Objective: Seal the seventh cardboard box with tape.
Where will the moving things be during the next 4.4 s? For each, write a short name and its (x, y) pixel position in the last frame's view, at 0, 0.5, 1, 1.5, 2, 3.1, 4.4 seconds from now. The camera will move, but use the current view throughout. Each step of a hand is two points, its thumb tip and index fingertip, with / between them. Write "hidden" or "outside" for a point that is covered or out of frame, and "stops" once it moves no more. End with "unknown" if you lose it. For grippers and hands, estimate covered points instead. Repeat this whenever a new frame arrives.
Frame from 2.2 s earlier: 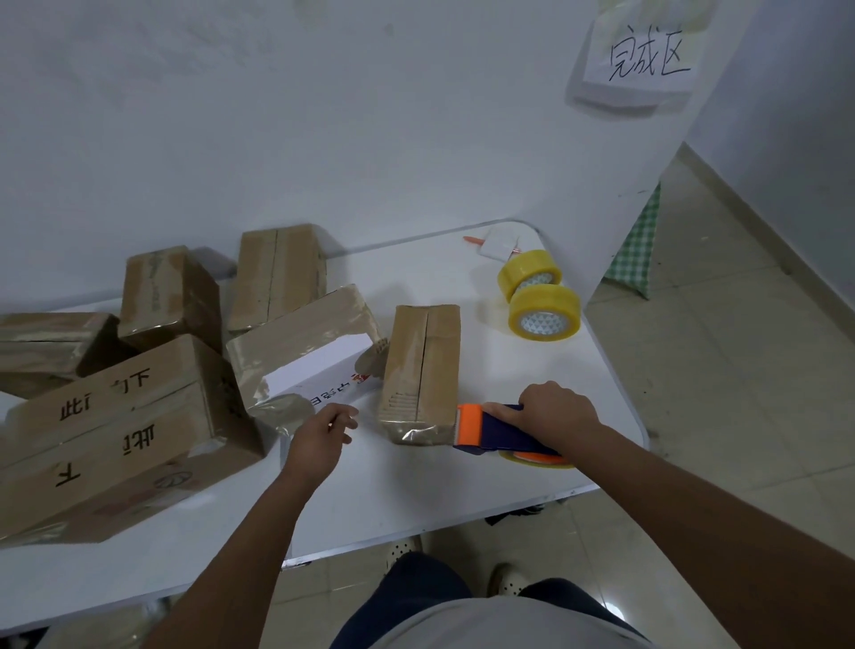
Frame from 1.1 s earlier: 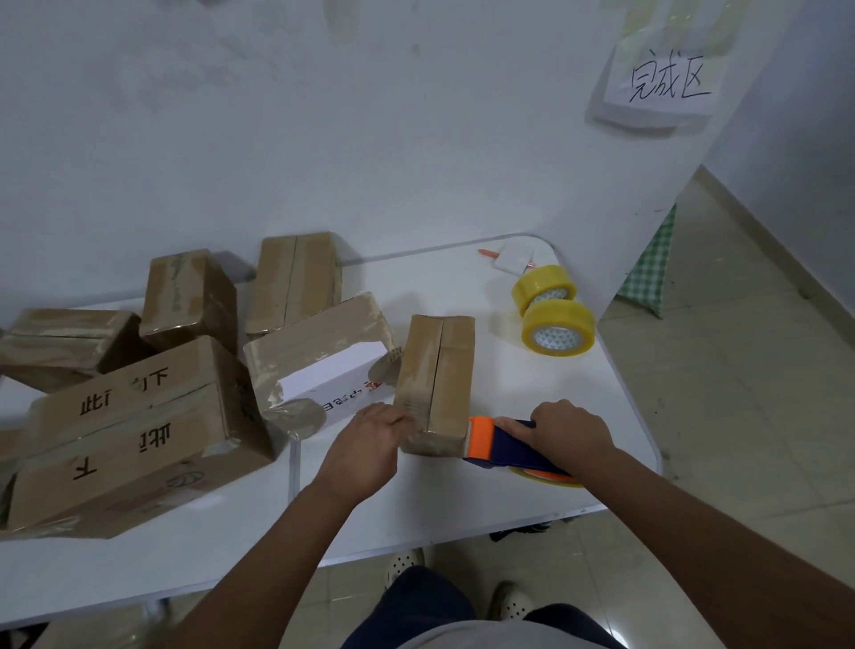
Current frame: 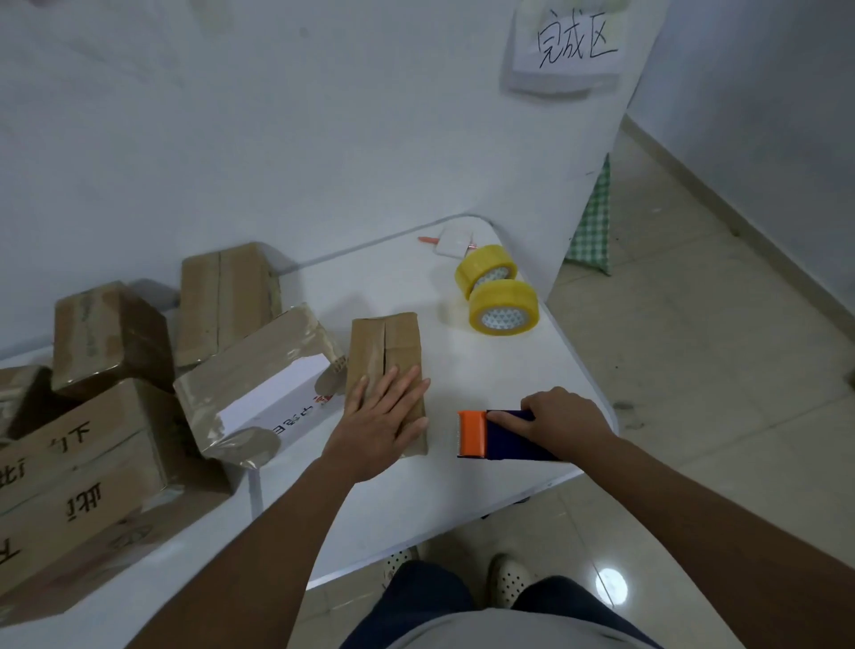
orange and blue tape dispenser: (514, 435) (528, 438) (523, 434) (505, 424) (514, 387) (507, 396) (507, 396)
left hand: (422, 417)/(423, 378) (428, 423)/(425, 377) (428, 422)/(425, 377) (431, 421)/(426, 380) (424, 421)/(418, 378) (407, 426)/(409, 387) (414, 439)/(409, 392)
right hand: (490, 415)/(534, 428) (505, 416)/(554, 425) (505, 416)/(543, 420) (482, 401)/(523, 413) (510, 397)/(520, 394) (460, 424)/(458, 428) (421, 398)/(418, 405)

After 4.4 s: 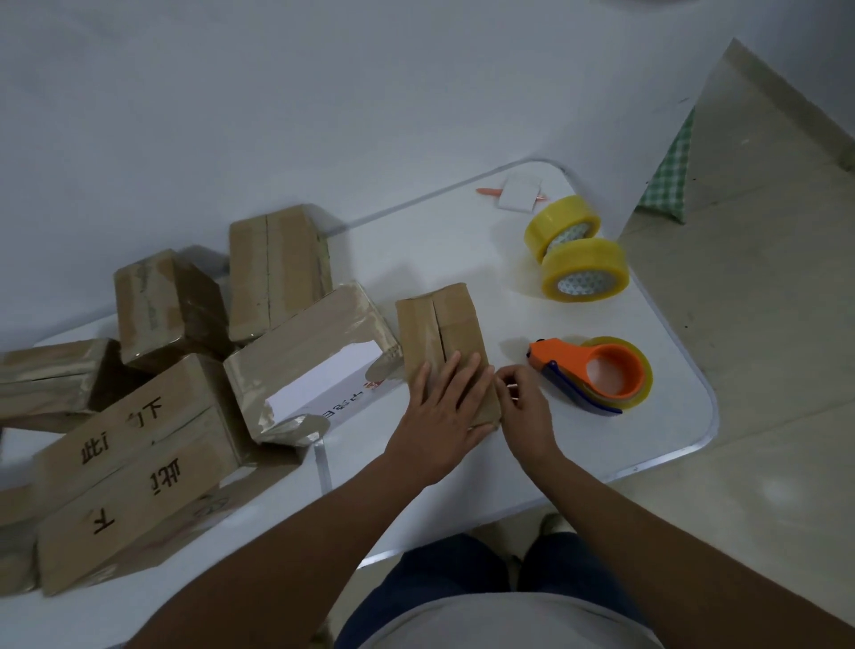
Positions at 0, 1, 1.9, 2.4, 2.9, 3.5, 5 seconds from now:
small narrow cardboard box: (448, 353) (444, 355) (450, 370) (445, 376) (453, 373) stops
left hand: (489, 422)/(481, 370) (478, 431)/(481, 370) (470, 385)/(476, 359) (381, 411)/(393, 404) (390, 449)/(398, 443) (403, 423)/(415, 425) (441, 443)/(418, 427)
right hand: (495, 378)/(492, 385) (491, 418)/(491, 367) (508, 430)/(508, 378) (432, 451)/(420, 386) (442, 448)/(434, 395) (439, 445)/(433, 393) (475, 472)/(433, 397)

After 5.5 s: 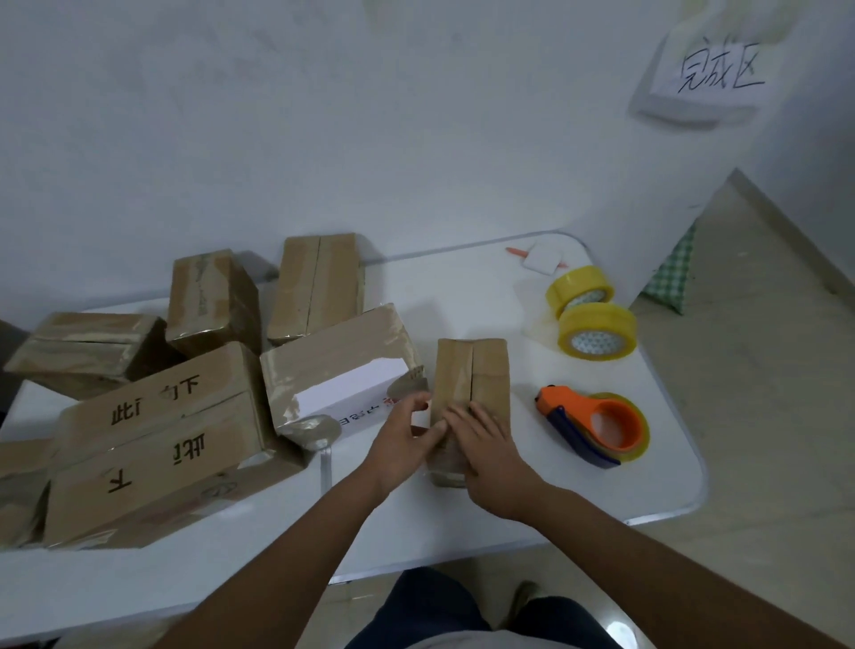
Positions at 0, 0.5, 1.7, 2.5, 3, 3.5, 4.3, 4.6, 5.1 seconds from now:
small narrow cardboard box: (472, 407) (488, 437) (482, 396) (482, 395) (484, 380) stops
orange and blue tape dispenser: (592, 424) (592, 424) (592, 424) (594, 422) (588, 432) (580, 448) (570, 452) (588, 457) (587, 442)
left hand: (448, 421)/(437, 399) (486, 458)/(471, 397) (495, 462)/(503, 418) (489, 458)/(499, 422) (500, 418)/(501, 379) (521, 400)/(530, 410) (495, 413)/(509, 418) (441, 410)/(446, 419) (421, 405)/(424, 414)
right hand: (466, 466)/(444, 405) (532, 414)/(543, 375) (533, 432)/(520, 423) (581, 436)/(599, 440) (609, 411)/(622, 451) (593, 419)/(604, 453) (567, 424)/(582, 437) (571, 425)/(605, 447) (561, 416)/(600, 429)

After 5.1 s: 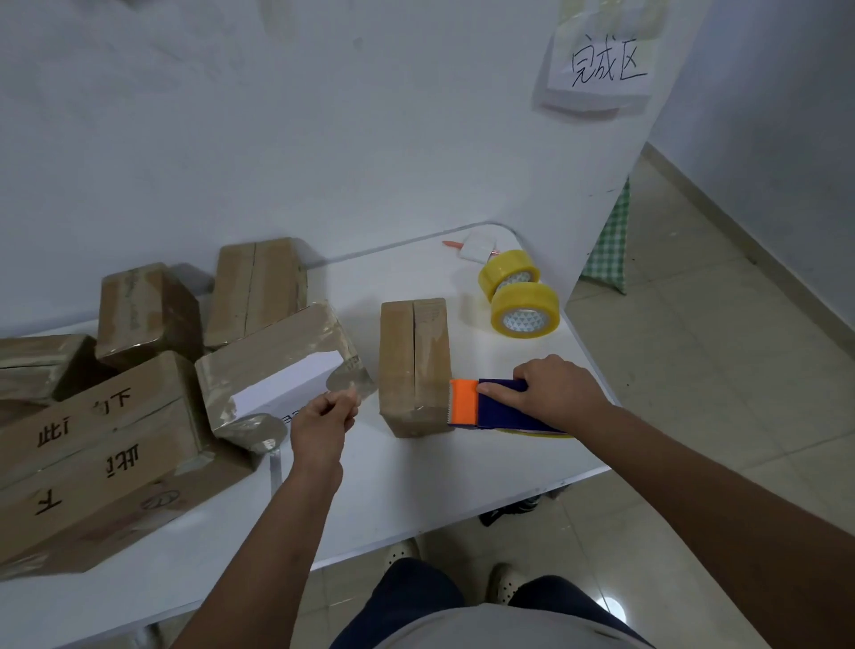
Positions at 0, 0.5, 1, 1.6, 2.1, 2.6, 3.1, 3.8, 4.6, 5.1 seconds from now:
orange and blue tape dispenser: (508, 407) (509, 400) (509, 400) (502, 412) (504, 413) (500, 413) (507, 412) (530, 419) (531, 380) (522, 399)
left hand: (354, 392)/(357, 399) (361, 407)/(365, 409) (393, 398)/(379, 409) (369, 400)/(374, 408) (326, 416)/(338, 399) (381, 419)/(419, 393) (445, 385)/(444, 353) (456, 397)/(444, 350) (448, 386)/(437, 350) (423, 384)/(432, 366)
right hand: (480, 385)/(520, 395) (479, 381)/(527, 390) (476, 381)/(526, 390) (473, 390)/(521, 405) (477, 391)/(524, 406) (473, 393)/(517, 408) (485, 394)/(525, 403) (517, 405)/(541, 404) (529, 384)/(541, 385) (476, 415)/(467, 435)

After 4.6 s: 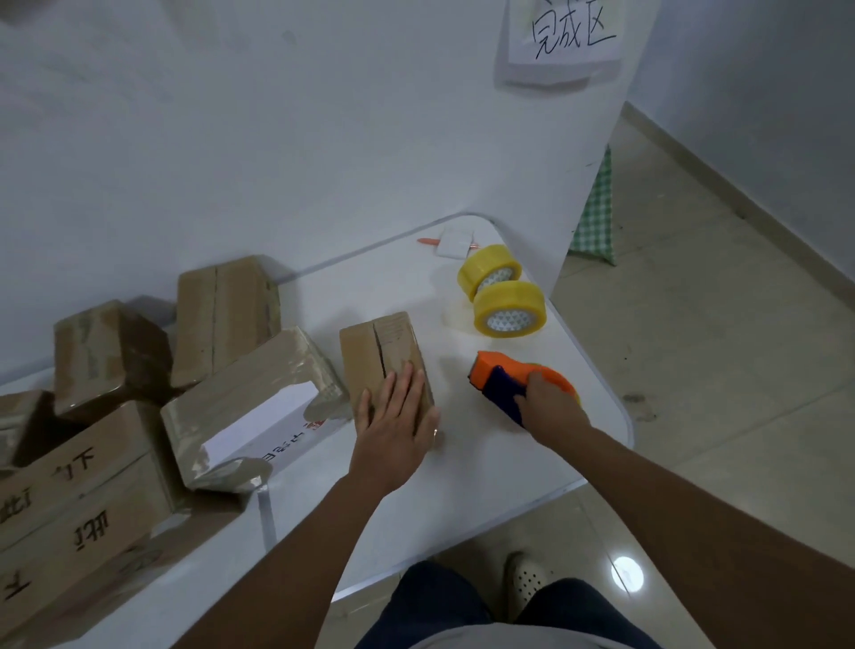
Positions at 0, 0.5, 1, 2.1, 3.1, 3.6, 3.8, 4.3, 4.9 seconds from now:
small narrow cardboard box: (387, 379) (384, 404) (385, 406) (391, 399) (390, 398) (389, 398) (386, 399) (392, 402) (401, 416)
orange and blue tape dispenser: (521, 388) (514, 408) stops
left hand: (431, 409)/(417, 368) (404, 411)/(413, 386) (412, 416)/(419, 390) (448, 452)/(425, 409) (432, 457)/(433, 405) (433, 455)/(432, 406) (431, 453)/(431, 406) (431, 462)/(435, 414) (348, 431)/(362, 427)
right hand: (519, 392)/(532, 391) (465, 433)/(458, 454) (473, 436)/(480, 415) (480, 434)/(480, 422) (449, 414)/(451, 394) (463, 431)/(443, 409) (442, 440)/(433, 407) (443, 432)/(433, 414) (437, 452)/(447, 414)

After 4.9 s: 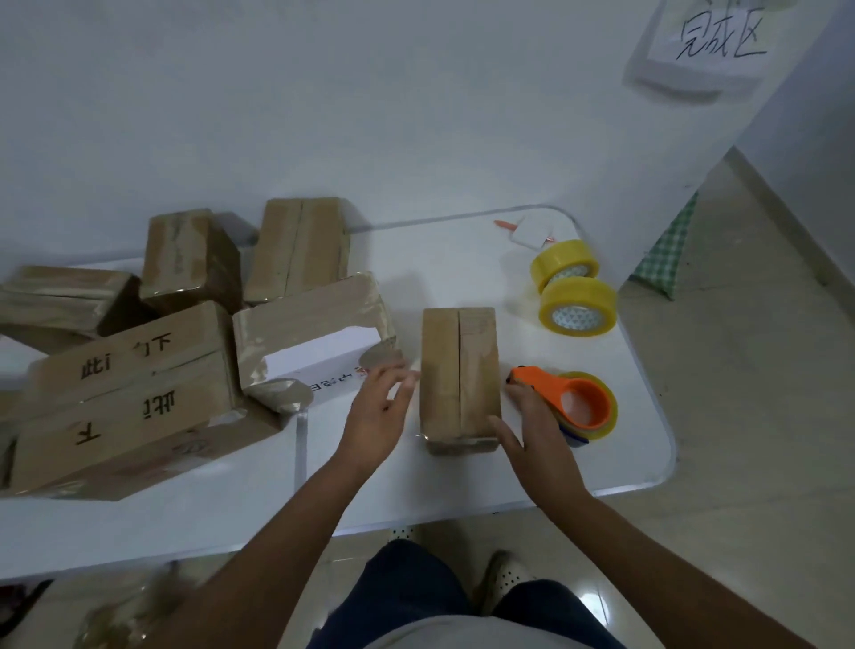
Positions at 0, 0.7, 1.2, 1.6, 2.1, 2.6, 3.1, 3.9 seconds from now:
small narrow cardboard box: (460, 377) (467, 372) (465, 373) (467, 373) (467, 374) (466, 372) (457, 331) (451, 263)
cardboard box with white label: (318, 344) (318, 344) (318, 344) (318, 344) (318, 344) (318, 344) (318, 340) (362, 292)
left hand: (410, 377)/(422, 377) (400, 433)/(408, 429) (415, 421)/(421, 419) (410, 413)/(419, 419) (419, 444)/(422, 429) (425, 434)/(421, 419) (356, 386)/(383, 353) (414, 267)/(413, 238)
right hand: (489, 419)/(504, 387) (435, 441)/(443, 389) (438, 442)/(443, 384) (438, 440)/(441, 383) (437, 446)/(442, 386) (435, 443)/(439, 386) (428, 382)/(433, 326) (439, 301)/(449, 254)

